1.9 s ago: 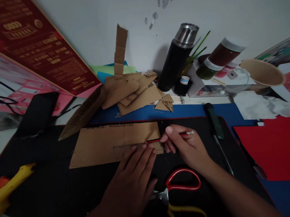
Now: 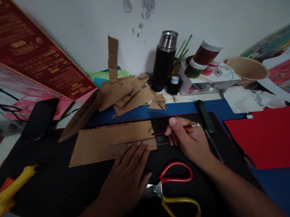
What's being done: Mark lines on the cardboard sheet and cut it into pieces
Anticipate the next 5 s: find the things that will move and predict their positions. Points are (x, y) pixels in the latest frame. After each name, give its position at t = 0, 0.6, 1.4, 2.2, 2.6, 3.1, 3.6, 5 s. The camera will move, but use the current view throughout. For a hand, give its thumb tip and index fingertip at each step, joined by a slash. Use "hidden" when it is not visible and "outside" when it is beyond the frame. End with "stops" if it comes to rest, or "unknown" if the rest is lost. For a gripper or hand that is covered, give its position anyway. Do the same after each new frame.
clear plastic ruler: (140, 145) (139, 146) (140, 147) (139, 147) (136, 148) (121, 152) (120, 151) (121, 149)
red pencil: (175, 130) (166, 130) (167, 129) (167, 129) (161, 132) (174, 124) (168, 123) (165, 124)
left hand: (148, 167)/(151, 149) (151, 169)/(151, 149) (149, 168)/(151, 150) (149, 168)/(151, 150) (148, 168)/(151, 152) (131, 175)/(132, 155) (131, 176)/(130, 155) (131, 175)/(131, 152)
right hand: (169, 118)/(165, 136) (162, 117)/(161, 135) (163, 115)/(161, 132) (164, 115)/(161, 131) (161, 119)/(156, 134) (175, 110)/(167, 124) (168, 111)/(163, 123) (164, 113)/(161, 125)

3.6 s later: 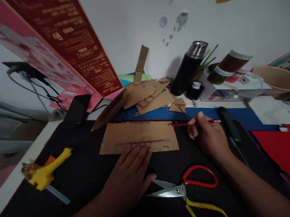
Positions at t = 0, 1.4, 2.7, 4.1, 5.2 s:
red pencil: (196, 123) (191, 124) (192, 124) (148, 131) (145, 132)
right hand: (197, 111)/(189, 124) (191, 113)/(185, 125) (191, 113)/(184, 126) (146, 117)/(145, 137) (141, 120)/(141, 136)

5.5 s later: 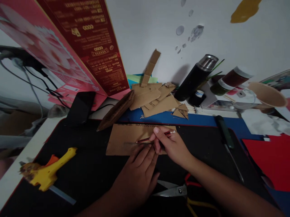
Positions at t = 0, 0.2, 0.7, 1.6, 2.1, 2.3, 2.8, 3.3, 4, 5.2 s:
clear plastic ruler: (147, 147) (147, 147) (148, 147) (148, 147) (148, 147) (148, 148) (142, 150) (131, 150) (132, 151) (133, 148)
red pencil: (155, 137) (157, 138) (172, 139) (181, 143) (181, 145) (181, 146) (183, 148) (176, 150) (163, 139) (160, 136)
left hand: (162, 172)/(160, 152) (161, 171)/(159, 152) (161, 171)/(160, 153) (157, 170)/(160, 153) (156, 170)/(159, 152) (156, 170)/(160, 153) (153, 172)/(154, 155) (138, 170)/(142, 155) (137, 170)/(142, 153) (135, 167)/(138, 153)
right hand: (153, 127)/(150, 141) (154, 129)/(151, 143) (168, 130)/(164, 145) (180, 134)/(173, 146) (181, 137)/(174, 148) (180, 137)/(173, 149) (187, 137)/(176, 147) (179, 139)/(169, 148) (165, 128)/(159, 139) (162, 126)/(155, 137)

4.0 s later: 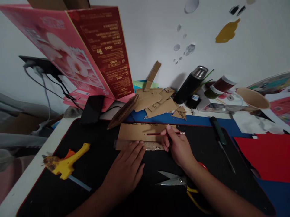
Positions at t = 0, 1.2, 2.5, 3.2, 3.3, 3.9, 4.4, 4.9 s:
red pencil: (165, 134) (162, 132) (161, 132) (161, 132) (161, 132) (154, 134) (154, 135) (147, 134)
right hand: (167, 124)/(161, 134) (164, 123)/(158, 133) (161, 124)/(157, 134) (161, 124)/(157, 135) (162, 124)/(157, 134) (155, 124)/(151, 136) (154, 125)/(150, 136) (146, 124)/(143, 137)

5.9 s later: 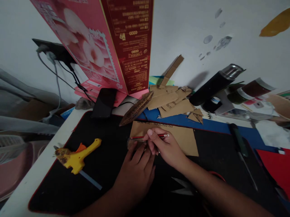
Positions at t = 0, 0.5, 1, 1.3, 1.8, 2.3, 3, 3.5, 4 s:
clear plastic ruler: (150, 146) (149, 146) (150, 146) (151, 146) (151, 148) (156, 159) stops
red pencil: (150, 137) (151, 138) (166, 141) (176, 144) (193, 145) (199, 145) (194, 127) stops
right hand: (147, 129)/(144, 141) (148, 130)/(145, 142) (165, 135)/(160, 145) (174, 136)/(168, 147) (196, 137)/(186, 146) (192, 144)/(185, 144) (189, 132)/(187, 125) (185, 137)/(186, 128) (182, 140)/(187, 136)

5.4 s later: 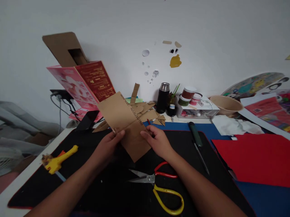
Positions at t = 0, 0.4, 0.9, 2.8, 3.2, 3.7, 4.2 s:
rectangular brown cardboard sheet: (126, 125) (118, 120) (121, 118) (115, 95) (121, 97) (129, 100) (129, 100)
scissors with red and yellow handles: (152, 179) (152, 179) (153, 180) (140, 137) (142, 141) stops
left hand: (126, 130)/(130, 132) (113, 120)/(117, 121) (116, 117)/(121, 118) (111, 94)/(114, 96) (119, 96)/(121, 101) (127, 100)/(129, 105) (125, 101)/(128, 105)
right hand: (141, 132)/(144, 136) (140, 143)/(141, 144) (172, 199)/(155, 174) (136, 138)/(137, 142) (135, 142)/(136, 145) stops

